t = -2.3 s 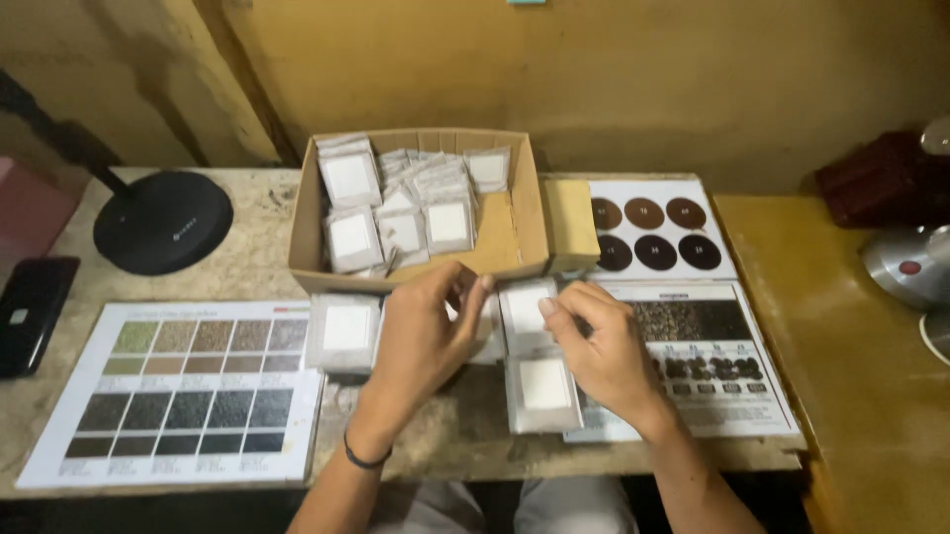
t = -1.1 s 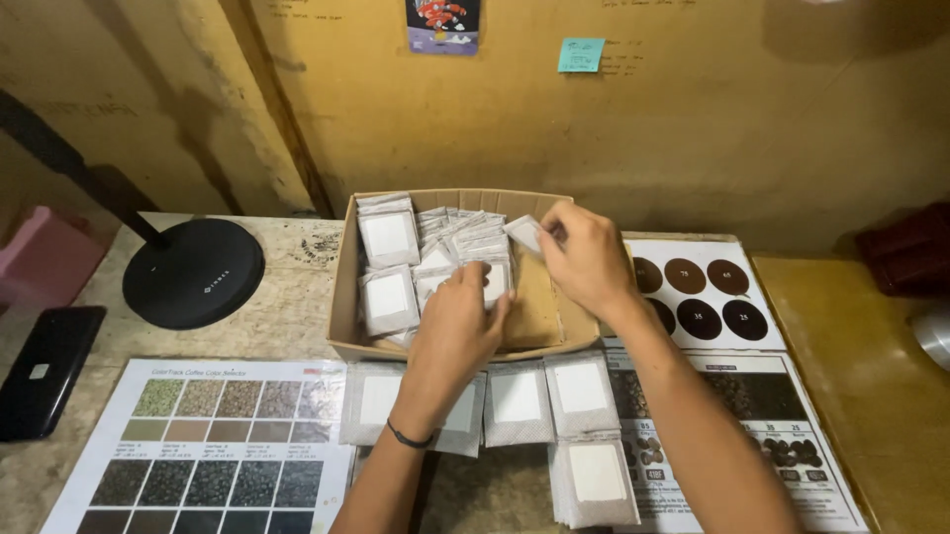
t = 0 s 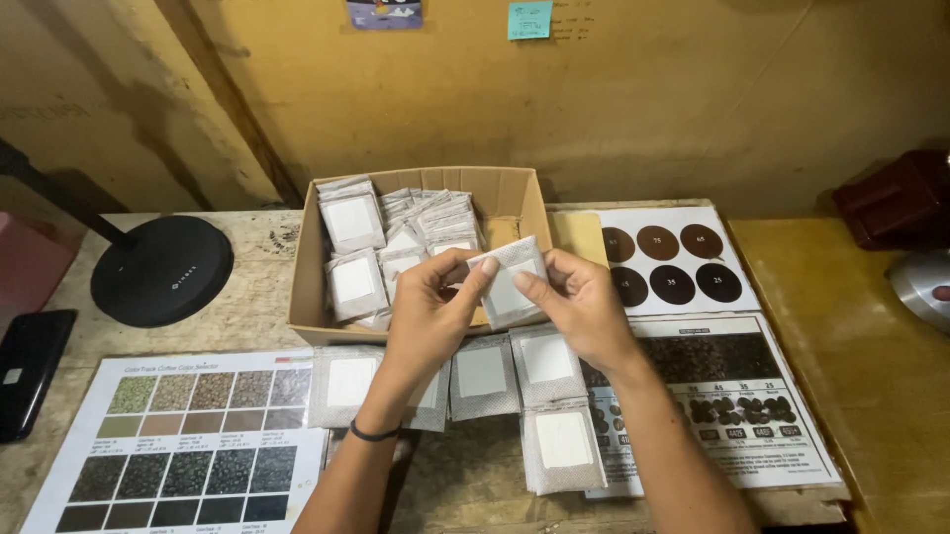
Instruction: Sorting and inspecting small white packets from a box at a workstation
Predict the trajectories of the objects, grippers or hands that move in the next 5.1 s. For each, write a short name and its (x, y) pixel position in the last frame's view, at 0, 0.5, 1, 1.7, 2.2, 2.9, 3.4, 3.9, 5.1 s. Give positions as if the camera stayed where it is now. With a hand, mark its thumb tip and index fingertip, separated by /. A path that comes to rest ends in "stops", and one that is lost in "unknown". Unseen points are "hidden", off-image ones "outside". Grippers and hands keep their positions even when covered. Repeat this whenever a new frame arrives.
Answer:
small white square packet: (509, 282) (508, 286) (508, 288) (532, 314) (499, 439) (479, 467) (489, 467) (495, 463) (489, 458)
left hand: (493, 266)/(497, 264) (483, 260)/(492, 273) (487, 265)/(492, 260) (499, 309)/(511, 301) (452, 454)/(437, 415) (464, 475)/(447, 473) (467, 474)/(460, 474) (497, 500)/(484, 476) (341, 284)/(351, 252)
right hand: (508, 274)/(518, 285) (514, 268)/(518, 281) (497, 290)/(510, 280) (554, 330)/(541, 303) (525, 448)/(525, 425) (535, 461)/(528, 465) (533, 453)/(525, 456) (534, 462)/(527, 462) (445, 282)/(448, 285)

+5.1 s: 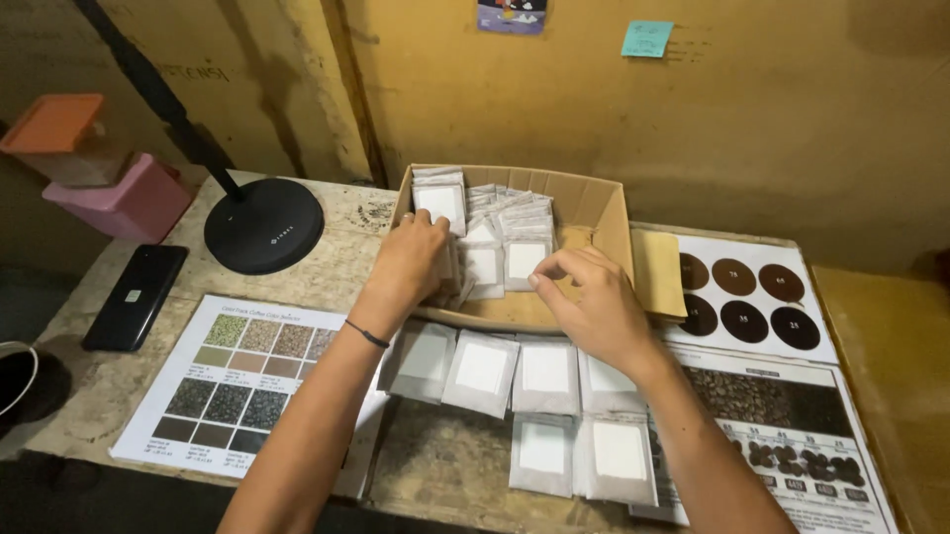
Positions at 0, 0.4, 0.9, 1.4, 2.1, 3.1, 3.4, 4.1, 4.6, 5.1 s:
small white square packet: (441, 260) (446, 267) (536, 261) (562, 284) (572, 284) (569, 279) (562, 275) (554, 274) (561, 279) (579, 365)
left hand: (422, 264)/(435, 236) (431, 264)/(441, 238) (525, 250)/(523, 240) (542, 298)/(523, 291) (516, 243)/(518, 259) (553, 273)/(548, 270) (546, 265)/(547, 257) (547, 289)/(541, 262) (539, 275)/(535, 268) (509, 311)/(511, 336)
right hand: (536, 277)/(538, 279) (532, 274)/(534, 276) (557, 255)/(563, 257) (574, 259)/(573, 274) (581, 298)/(582, 290) (578, 271)/(586, 278) (570, 258)/(580, 268) (555, 288)/(570, 293) (563, 286)/(571, 289) (592, 377)/(593, 376)

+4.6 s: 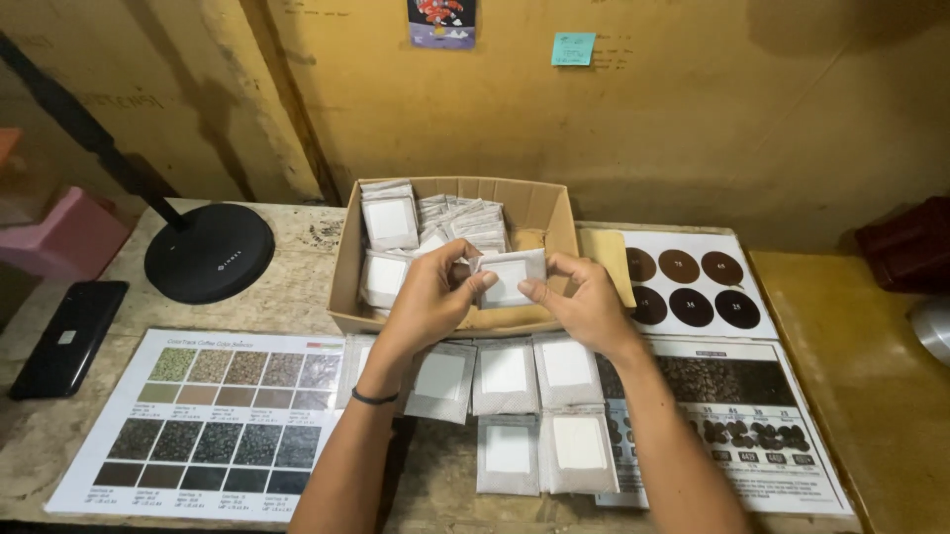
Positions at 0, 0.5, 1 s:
small white square packet: (509, 277) (527, 358) (492, 469)
left hand: (488, 275)/(483, 269) (454, 311)/(459, 336) (479, 472)/(463, 459)
right hand: (511, 283)/(519, 286) (540, 368)/(540, 367) (489, 523)/(506, 484)

